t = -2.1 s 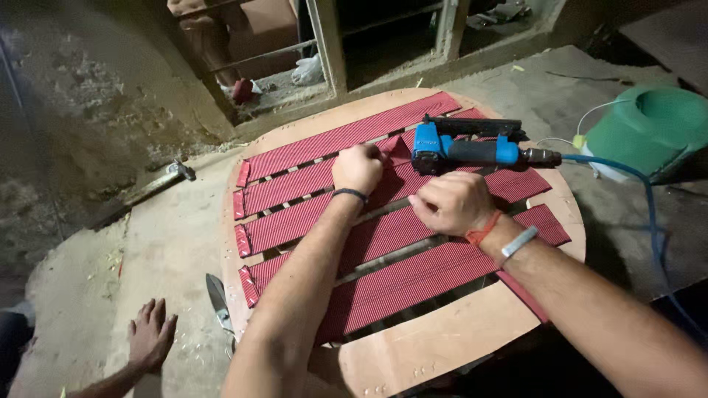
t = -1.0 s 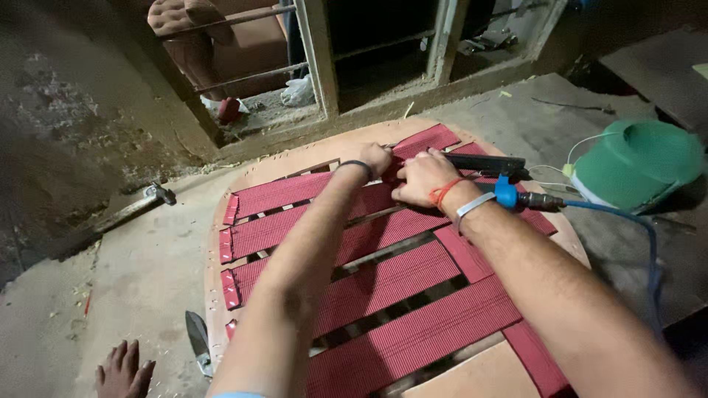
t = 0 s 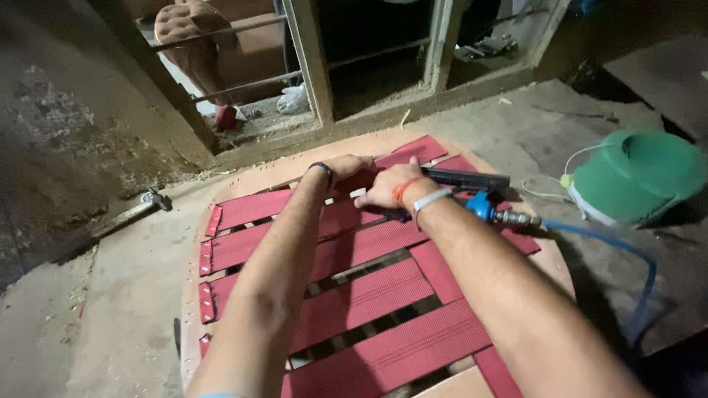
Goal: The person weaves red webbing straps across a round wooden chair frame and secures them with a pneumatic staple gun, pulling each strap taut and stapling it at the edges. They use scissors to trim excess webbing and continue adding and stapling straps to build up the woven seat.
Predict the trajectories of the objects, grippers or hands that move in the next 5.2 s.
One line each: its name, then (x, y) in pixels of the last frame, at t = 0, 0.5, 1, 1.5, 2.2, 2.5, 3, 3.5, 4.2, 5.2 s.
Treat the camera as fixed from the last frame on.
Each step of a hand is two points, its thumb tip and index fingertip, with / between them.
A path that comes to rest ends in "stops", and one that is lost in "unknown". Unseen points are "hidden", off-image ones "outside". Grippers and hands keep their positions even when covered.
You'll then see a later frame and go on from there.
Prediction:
blue pneumatic staple gun: (465, 193) (458, 188) (434, 201) (478, 245) (472, 244) stops
red webbing strap: (438, 271) (440, 266) (439, 271) (446, 284) (449, 290) (476, 285) (471, 283) (470, 271) (422, 181) (420, 181)
left hand: (372, 165)/(375, 175) (359, 152)/(359, 165) (366, 159)/(342, 158) (379, 131)/(379, 133) (402, 140)/(396, 136) (399, 141)/(389, 137) (395, 133)/(386, 133) (387, 139)/(379, 132) (384, 139)/(374, 132) (381, 134)/(375, 135)
right hand: (358, 202)/(380, 193) (377, 189)/(381, 172) (452, 228)/(445, 195) (499, 269)/(485, 232) outside (577, 383)/outside outside (435, 153)/(438, 142) (390, 128)/(386, 122) (396, 136)/(394, 126)

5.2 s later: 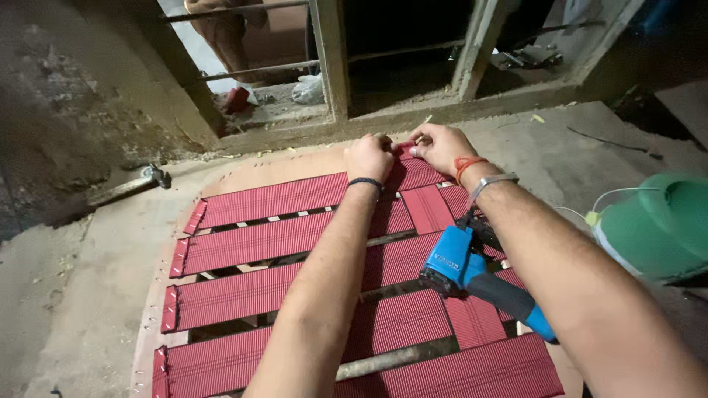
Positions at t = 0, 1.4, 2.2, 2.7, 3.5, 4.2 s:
blue pneumatic staple gun: (478, 274) (451, 134) (437, 139) (418, 143) (391, 197) (416, 215)
red webbing strap: (429, 212) (471, 308) (470, 308) (470, 308) (470, 308) (499, 397)
left hand: (396, 145)/(389, 144) (398, 148)/(387, 145) (359, 143)/(358, 128) (351, 141)/(350, 125) (338, 194)/(335, 173) (374, 329)/(371, 288)
right hand: (412, 151)/(411, 139) (435, 143)/(441, 149) (425, 148)/(431, 152) (409, 152)/(415, 154) (392, 229)/(383, 185) outside

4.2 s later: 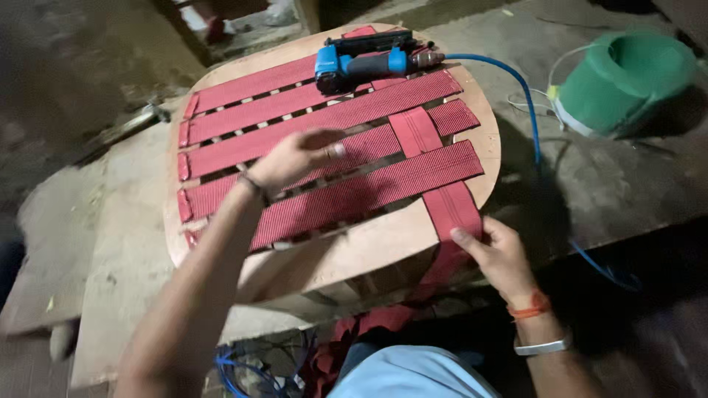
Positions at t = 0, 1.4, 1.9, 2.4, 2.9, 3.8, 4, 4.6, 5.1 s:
blue pneumatic staple gun: (363, 64) (363, 64) (363, 64) (363, 64) (363, 64) (351, 60) (380, 78) (537, 181) (506, 200)
red webbing strap: (451, 210) (438, 215) (431, 211) (439, 209) (418, 204) (429, 190) (427, 189) (431, 194) (434, 202)
left hand: (338, 150)/(339, 134) (421, 138)/(434, 144) (416, 137)/(430, 149) (453, 236)/(467, 254) (431, 244)/(441, 252) (443, 235)/(444, 232) (440, 233)/(440, 234) (442, 238)/(422, 218) (448, 229)/(445, 216)
right hand: (454, 232)/(452, 227) (457, 258)/(465, 250) (458, 166)/(413, 123) (440, 174)/(401, 127) (455, 168)/(405, 128) (373, 99)/(372, 59) (395, 105)/(406, 79) (516, 199)/(534, 199) (491, 219)/(509, 219)

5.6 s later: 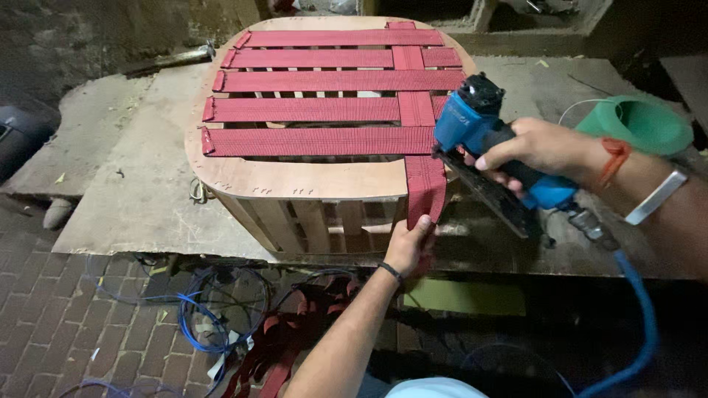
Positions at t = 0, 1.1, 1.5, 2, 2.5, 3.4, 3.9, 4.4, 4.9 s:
blue pneumatic staple gun: (492, 149) (417, 76) stops
large metal scissors: (198, 191) (198, 191) (204, 166) (201, 170) (147, 162) (497, 156) (460, 175) (457, 175) (446, 172)
red webbing strap: (425, 182) (415, 120) (415, 120) (415, 120) (415, 120) (389, 188) (402, 196) (404, 196) (401, 108)
left hand: (424, 216)/(432, 230) (179, 170)/(192, 167) (222, 183)/(209, 185) (211, 186)/(211, 193) (180, 207)/(181, 204) (406, 225)/(392, 228) (409, 208)/(415, 208) (410, 216)/(417, 216) (421, 223)/(426, 226)
right hand: (481, 166)/(486, 170) (429, 106)/(423, 69) (331, 160)/(337, 120) (321, 166)/(332, 126) (302, 204)/(298, 186) (518, 202)/(539, 173) (483, 207)/(498, 173) (488, 196)/(495, 178) (468, 196)/(481, 182)

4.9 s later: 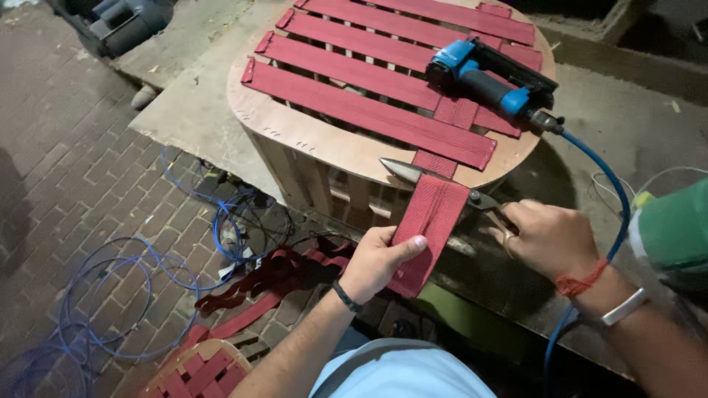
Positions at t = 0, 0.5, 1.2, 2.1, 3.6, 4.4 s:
large metal scissors: (470, 197) (367, 138) (227, 123) (221, 114) stops
long red webbing strap: (427, 232) (285, 170) (131, 105) (132, 154) (199, 197) (70, 195)
left hand: (418, 238)/(425, 242) (275, 169)/(290, 168) (123, 111)/(128, 99) (28, 106)/(36, 95) (194, 213)/(205, 214) outside
right hand: (487, 231)/(509, 223) (393, 180)/(403, 189) (232, 143)/(237, 154) (180, 212)/(185, 164) (115, 190)/(98, 158) (211, 244)/(211, 247)

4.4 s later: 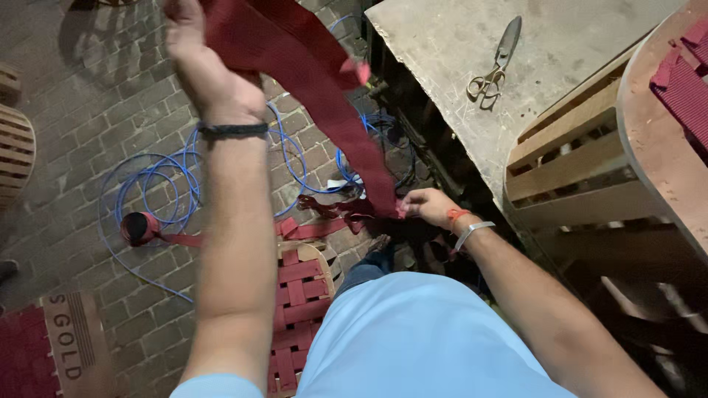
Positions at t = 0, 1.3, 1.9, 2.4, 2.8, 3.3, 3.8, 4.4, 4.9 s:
long red webbing strap: (326, 105) (416, 131) outside outside outside outside (705, 370) outside (639, 349)
left hand: outside (363, 29)/(373, 26) outside outside outside outside outside outside outside
right hand: (397, 207)/(393, 208) (473, 216)/(468, 210) outside outside outside outside outside outside outside

